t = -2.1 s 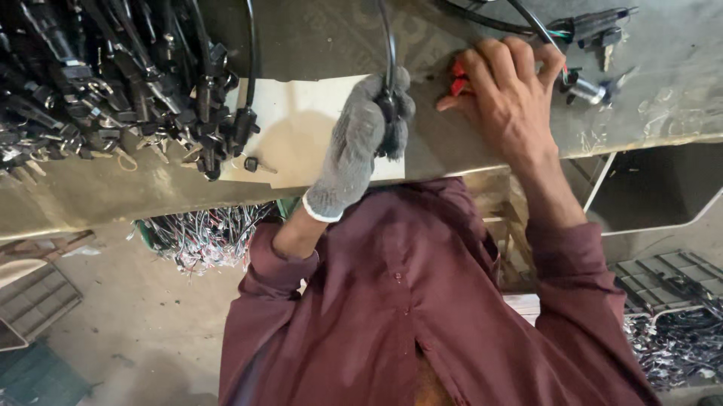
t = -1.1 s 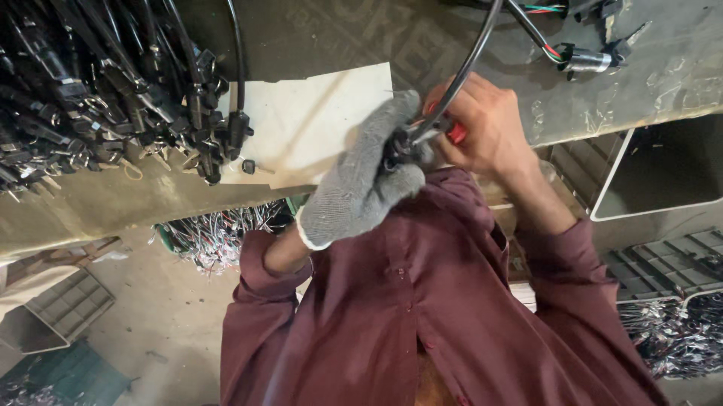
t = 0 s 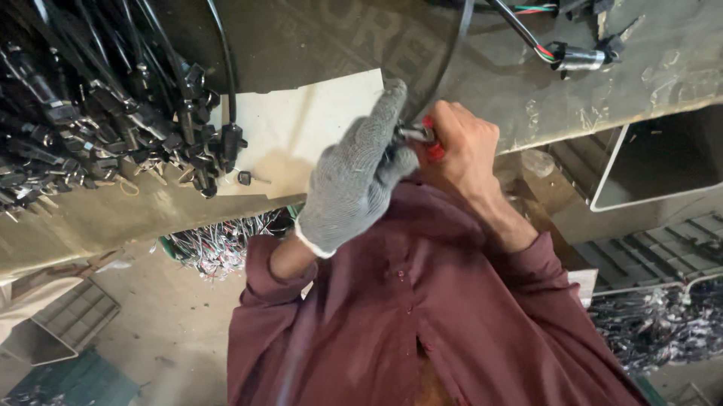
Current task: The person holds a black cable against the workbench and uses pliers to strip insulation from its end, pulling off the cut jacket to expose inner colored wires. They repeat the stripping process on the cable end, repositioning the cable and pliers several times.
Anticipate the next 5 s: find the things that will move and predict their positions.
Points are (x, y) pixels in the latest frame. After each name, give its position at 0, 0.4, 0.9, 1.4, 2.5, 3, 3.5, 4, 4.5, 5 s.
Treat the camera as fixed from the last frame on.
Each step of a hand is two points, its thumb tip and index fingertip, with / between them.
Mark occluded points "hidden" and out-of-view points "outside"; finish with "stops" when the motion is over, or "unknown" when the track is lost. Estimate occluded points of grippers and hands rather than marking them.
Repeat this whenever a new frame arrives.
red-handled needle-nose pliers: (430, 138) (440, 143) (418, 96) (424, 87) stops
black cable with ignition switch: (429, 99) (437, 131) (192, 98) hidden hidden hidden hidden hidden hidden hidden
black cable with silver ignition switch: (531, 41) (531, 41) (531, 41) (529, 50) (501, 208) (420, 146) (348, 151) (334, 162) (340, 147) (389, 95)
left hand: (408, 165)/(397, 101) (418, 187)/(410, 123) (233, 147)/(167, 93) (464, 156)/(466, 106) (464, 228)/(478, 214) (419, 145)/(422, 131) (406, 148)/(385, 112) (410, 152)/(390, 132) (409, 150)/(399, 119) (428, 160)/(435, 115)
right hand: (412, 140)/(427, 124) (408, 140)/(420, 122) (405, 112)/(445, 51) (526, 75)/(509, 82) (541, 224)/(485, 194) (658, 44)/(569, 19) (422, 144)/(412, 110) (414, 139)/(414, 106) (414, 146)/(417, 111) (424, 144)/(411, 131)

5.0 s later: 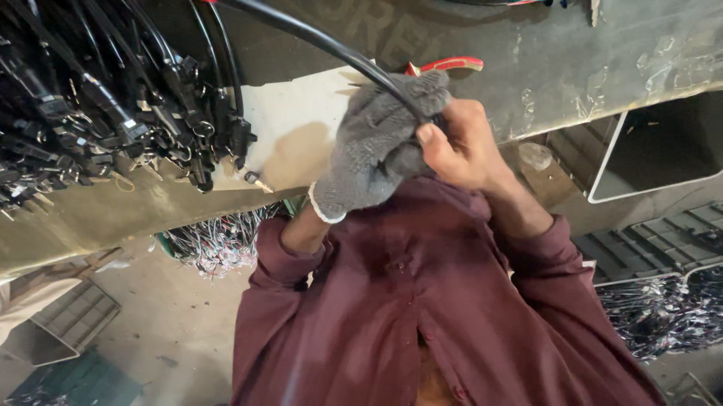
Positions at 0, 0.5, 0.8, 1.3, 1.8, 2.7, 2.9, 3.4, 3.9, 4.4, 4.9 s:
red-handled needle-nose pliers: (425, 69) (425, 69) (425, 69) (490, 126) (440, 118) (434, 124) (437, 129) (446, 139) (436, 138) (430, 132) (442, 73)
black cable with silver ignition switch: (384, 82) (398, 79) (343, 60) (434, 101) (430, 111) (425, 98) (429, 105) (441, 108) (447, 114) (430, 104) hidden
left hand: (424, 149)/(430, 103) (411, 134)/(416, 114) (361, 95)/(372, 72) (386, 142)/(404, 118) (384, 140)/(383, 89) (411, 162)/(388, 100) (418, 157)/(396, 97) (413, 151)/(399, 102) (419, 167)/(412, 105) (410, 155)/(391, 90) (180, 132)/(108, 97)
right hand: (420, 134)/(407, 122) (417, 133)/(405, 98) (399, 136)/(437, 66) (451, 138)/(450, 119) (431, 113)/(431, 94) (424, 127)/(427, 101) (427, 132)/(427, 107) (433, 140)/(450, 129) (413, 127)/(434, 121) (415, 138)/(428, 112) (462, 35)/(487, 1)

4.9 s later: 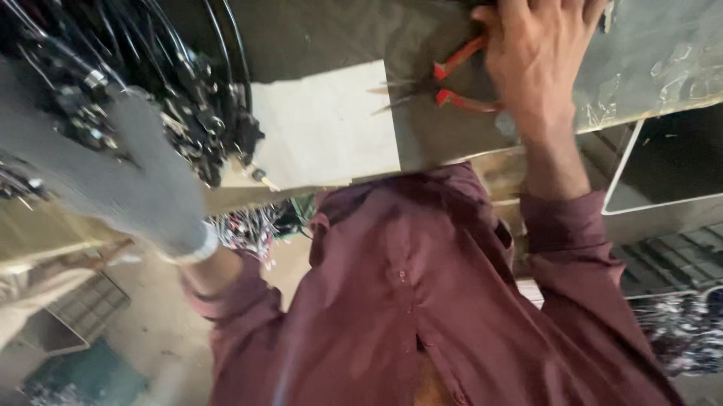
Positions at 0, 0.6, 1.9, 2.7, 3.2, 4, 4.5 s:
black cable with keyed ignition switch: hidden (546, 60) (449, 159) (355, 111) (392, 80) (395, 109) (363, 45)
left hand: (182, 127)/(111, 90) (412, 127)/(426, 105) (422, 174)/(436, 153) (412, 134)/(391, 98) (416, 126)/(399, 85) (428, 162)/(436, 144) (366, 89)/(380, 63)
right hand: (470, 38)/(496, 4) (520, 77)/(474, 100) outside/(690, 76) (423, 134)/(427, 94) (429, 123)/(424, 107) (431, 162)/(402, 140) (419, 125)/(458, 48)

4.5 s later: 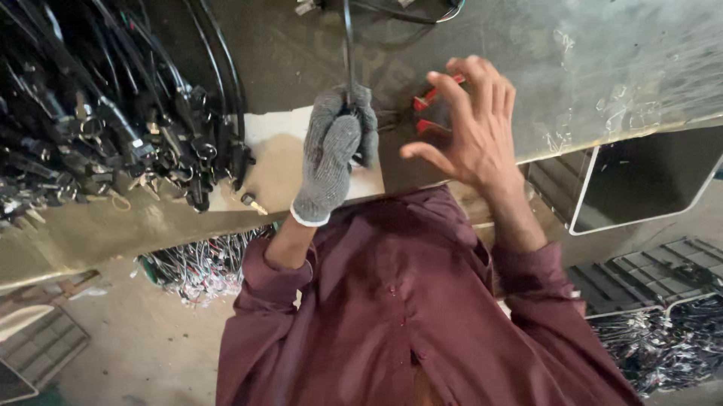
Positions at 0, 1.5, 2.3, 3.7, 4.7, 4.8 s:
red-handled needle-nose pliers: (425, 113) (429, 166) hidden (420, 101) stops
black cable with keyed ignition switch: (349, 85) (424, 144) (437, 178) hidden hidden hidden
black cable with keyed ignition switch: hidden hidden hidden (515, 77) (344, 180) (364, 183)
left hand: (353, 123)/(365, 101) (406, 189)/(386, 134) (418, 222)/(412, 157) (406, 150)/(380, 99) (315, 153)/(321, 136) (329, 170)/(337, 154)
right hand: (400, 156)/(433, 89) (407, 163)/(425, 145) (391, 169)/(411, 162) (513, 49)/(501, 51) (358, 195)/(389, 197) (357, 187)/(388, 192)

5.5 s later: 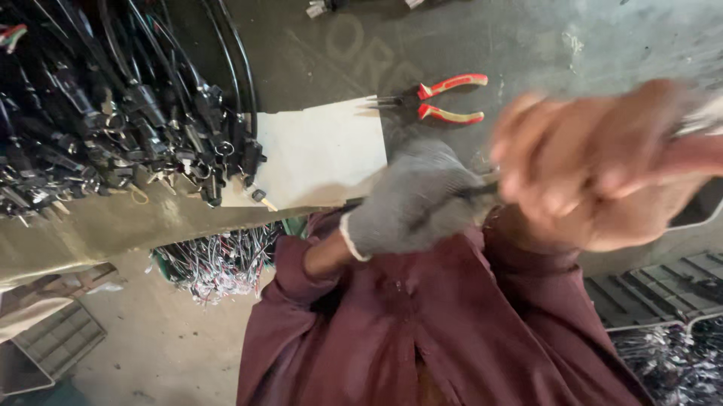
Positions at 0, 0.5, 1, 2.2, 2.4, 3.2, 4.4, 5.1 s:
black cable with keyed ignition switch: (483, 191) (351, 135) (342, 163) (338, 164) (346, 160) (319, 155) (423, 152) (392, 110)
left hand: (454, 215)/(464, 193) (398, 143)/(392, 119) (416, 162)/(409, 140) (404, 166)/(376, 115) (403, 176)/(386, 126) (403, 201)/(412, 166) (409, 189)/(398, 140) (375, 152)/(384, 129)
right hand: (693, 135)/(629, 151) (419, 159)/(417, 117) (424, 153)/(424, 120) (413, 170)/(408, 135) (408, 169)/(406, 138) (405, 186)/(374, 170) (426, 151)/(425, 145) (415, 133)/(444, 91)

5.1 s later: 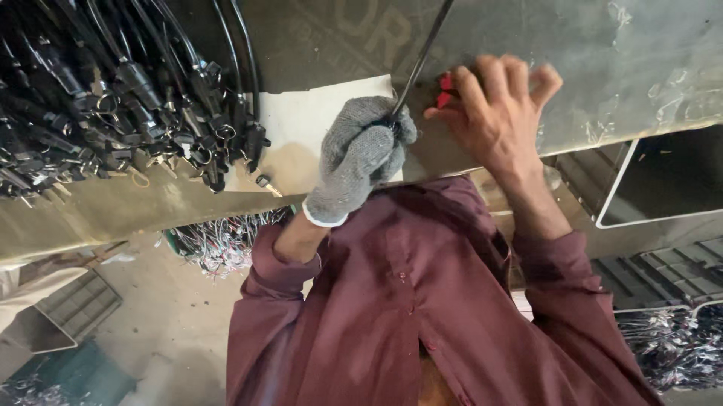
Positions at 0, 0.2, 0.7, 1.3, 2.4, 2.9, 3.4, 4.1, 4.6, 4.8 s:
red-handled needle-nose pliers: (447, 90) (520, 80) (447, 135) (446, 140) (430, 141) (463, 67) stops
black cable with keyed ignition switch: (407, 90) (417, 108) (441, 123) (431, 121) (439, 125) (345, 96) (232, 62) stops
black cable with ignition switch: hidden hidden hidden hidden hidden hidden hidden (373, 159) (536, 220) (500, 198)
left hand: (386, 137)/(396, 111) (389, 142)/(408, 127) (398, 148)/(399, 113) (412, 161)/(399, 110) (407, 171)/(398, 117) (257, 123)/(164, 76) (470, 154)/(470, 93) (301, 135)/(343, 108) (479, 234)/(491, 221) (473, 218)/(481, 203)
right hand: (430, 113)/(465, 66) (510, 112)/(501, 84) (411, 129)/(450, 116) (431, 139)/(453, 128) (414, 151)/(434, 130) unknown

